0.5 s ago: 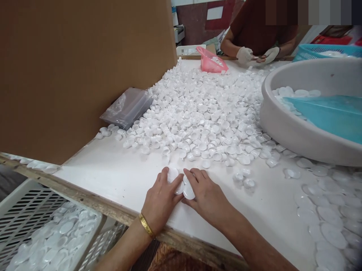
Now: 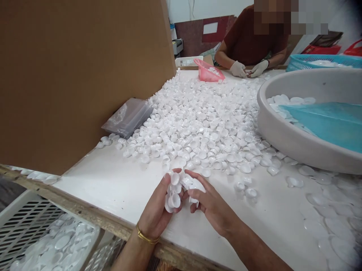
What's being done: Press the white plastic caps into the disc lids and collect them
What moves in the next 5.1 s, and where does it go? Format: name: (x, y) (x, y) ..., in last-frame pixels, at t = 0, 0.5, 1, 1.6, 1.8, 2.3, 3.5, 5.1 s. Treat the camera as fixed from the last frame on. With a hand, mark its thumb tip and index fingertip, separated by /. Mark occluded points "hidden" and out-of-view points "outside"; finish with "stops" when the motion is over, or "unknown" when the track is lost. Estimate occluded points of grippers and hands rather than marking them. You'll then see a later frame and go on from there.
bunch of white capped lids: (173, 192) (183, 173) (194, 161) (194, 163) (194, 163) (190, 161) (187, 156) hidden
bunch of white capped lids: (193, 188) (214, 177) (223, 171) (222, 172) (222, 172) (224, 170) (222, 173) (212, 197)
left hand: (170, 174)/(181, 171) (177, 156)/(190, 156) (191, 144)/(202, 145) (188, 147)/(202, 147) (190, 147)/(201, 144) (185, 145)/(196, 142) (181, 146)/(190, 139) unknown
right hand: (189, 188)/(185, 172) (225, 162)/(204, 159) (235, 156)/(213, 154) (238, 156)/(213, 152) (238, 156)/(213, 151) (238, 155)/(218, 149) (238, 160)/(217, 154) (218, 189)/(204, 165)

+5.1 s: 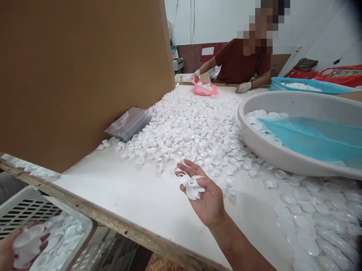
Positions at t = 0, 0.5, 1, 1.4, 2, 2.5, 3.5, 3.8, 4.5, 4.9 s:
bunch of white capped lids: (192, 187) (189, 188) (187, 185) (186, 184) (188, 184) (191, 178) hidden hidden hidden hidden
white capped lid: hidden hidden (182, 177) (179, 178) (178, 183) (163, 172) hidden hidden hidden hidden
right hand: (197, 180)/(188, 162) (195, 184)/(187, 165) (186, 193)/(183, 168) (189, 172)/(181, 169) (185, 177)/(179, 175) (201, 166)/(185, 166) (150, 213)/(149, 196) (195, 218)/(190, 202) (257, 222)/(268, 205) (247, 217)/(247, 196)

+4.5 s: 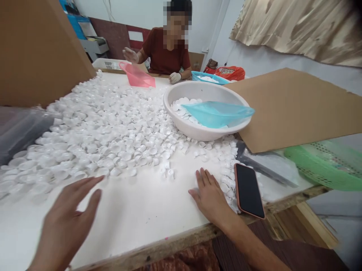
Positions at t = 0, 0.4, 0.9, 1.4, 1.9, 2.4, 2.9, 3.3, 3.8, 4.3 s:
right hand: (190, 191)/(196, 173) (182, 191)/(180, 174) (159, 186)/(152, 172) (157, 190)/(150, 178) (153, 188)/(154, 188) (154, 184)/(153, 188) (154, 184)/(152, 184) (154, 187)/(151, 187) (156, 184)/(153, 185) (158, 192)/(157, 188)

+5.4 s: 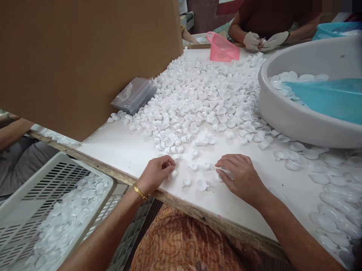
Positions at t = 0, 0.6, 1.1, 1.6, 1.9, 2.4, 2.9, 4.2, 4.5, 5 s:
white disc lid: hidden hidden hidden hidden (257, 187) (257, 186) (176, 176) (166, 176) stops
left hand: (174, 168)/(175, 169) (176, 162)/(177, 164) (178, 169)/(180, 171) (163, 158)/(162, 161) (171, 162)/(165, 169) (175, 156)/(174, 160) (172, 167)/(172, 172) (171, 170)/(168, 171) stops
right hand: (221, 170)/(217, 168) (222, 168)/(219, 166) (222, 169)/(219, 167) (225, 166)/(221, 165) (259, 153)/(251, 152) (248, 182)/(248, 179) (180, 175)/(173, 166) (177, 190)/(170, 180) (176, 188)/(169, 177) (172, 189)/(168, 178)

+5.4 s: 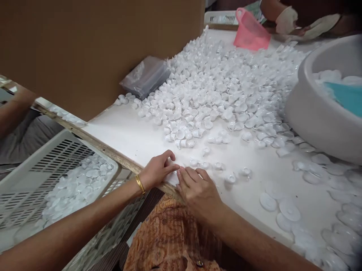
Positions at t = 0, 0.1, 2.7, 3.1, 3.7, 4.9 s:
white disc lid: (175, 175) (175, 172) hidden (163, 161) stops
white disc lid: (268, 202) (268, 202) (268, 202) (268, 202) (276, 192) (183, 169)

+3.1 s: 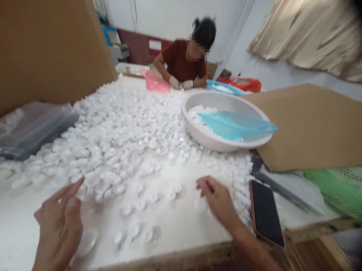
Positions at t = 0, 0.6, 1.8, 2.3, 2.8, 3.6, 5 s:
white disc lid: (201, 204) (205, 202) (109, 245) (114, 250) hidden hidden hidden
left hand: (78, 201)/(85, 179) (69, 205)/(80, 187) (101, 243)/(96, 257) (111, 240)/(104, 255) (110, 216)/(113, 200) (146, 198)/(148, 179) (112, 206)/(116, 191)
right hand: (201, 187)/(196, 191) (204, 203)/(203, 198) (118, 236)/(110, 232) (121, 254)/(117, 251) (121, 261)/(113, 256) (149, 227)/(143, 225) (149, 244)/(150, 240)

